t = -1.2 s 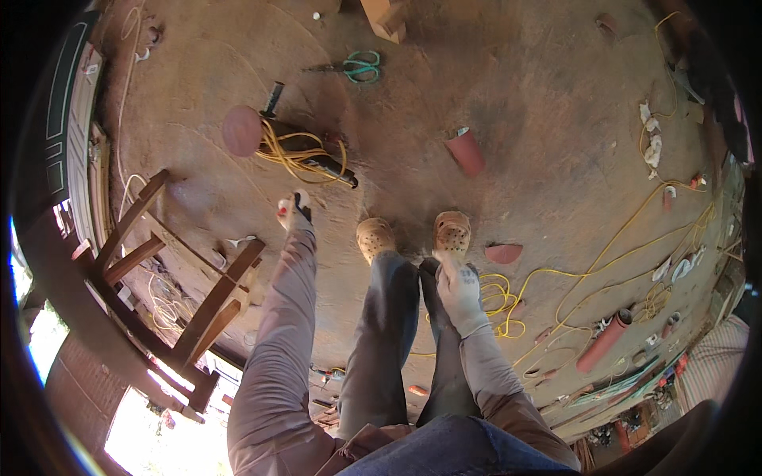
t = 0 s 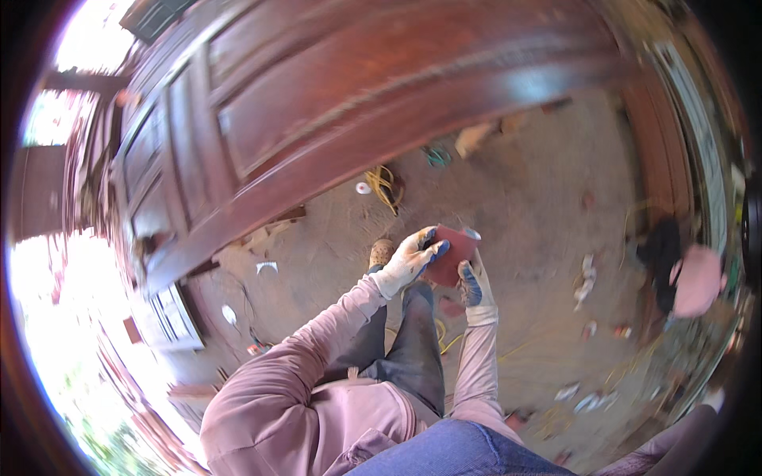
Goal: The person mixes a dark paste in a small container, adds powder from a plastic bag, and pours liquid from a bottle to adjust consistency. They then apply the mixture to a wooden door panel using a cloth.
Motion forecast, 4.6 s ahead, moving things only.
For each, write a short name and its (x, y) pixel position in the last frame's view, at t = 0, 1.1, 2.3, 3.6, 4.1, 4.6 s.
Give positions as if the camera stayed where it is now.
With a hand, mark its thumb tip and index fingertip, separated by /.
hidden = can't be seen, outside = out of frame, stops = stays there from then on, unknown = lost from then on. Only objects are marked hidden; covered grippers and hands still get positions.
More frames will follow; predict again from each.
reddish-brown sandpaper piece: (452, 255) (277, 269) (273, 186) (233, 55) stops
left hand: (445, 245)/(448, 235) (231, 288)/(231, 275) (283, 251)/(293, 260) (173, 166)/(166, 165) (174, 170)/(164, 165) (173, 172)/(164, 166)
right hand: (458, 265)/(464, 239) (225, 300)/(234, 281) (230, 198)/(236, 182) (205, 67)/(207, 63) stops

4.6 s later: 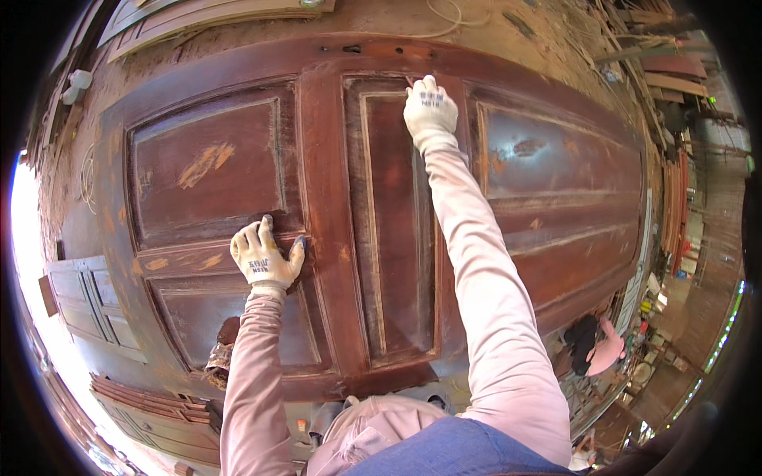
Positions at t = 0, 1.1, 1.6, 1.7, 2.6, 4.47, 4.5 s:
reddish-brown sandpaper piece: (411, 82) (410, 128) (422, 288) (424, 320) (432, 295) (432, 137) (430, 138)
left hand: (295, 243)/(266, 218) (286, 245)/(261, 226) (281, 239)/(257, 221) (281, 237)/(257, 220) (281, 232)/(256, 216) (289, 241)/(270, 210) (289, 241)/(273, 211)
right hand: (411, 92)/(418, 92) (409, 128)/(414, 121) (425, 293)/(425, 287) (425, 321)/(424, 316) (430, 299)/(438, 296) (426, 138)/(440, 140) (424, 143)/(439, 146)

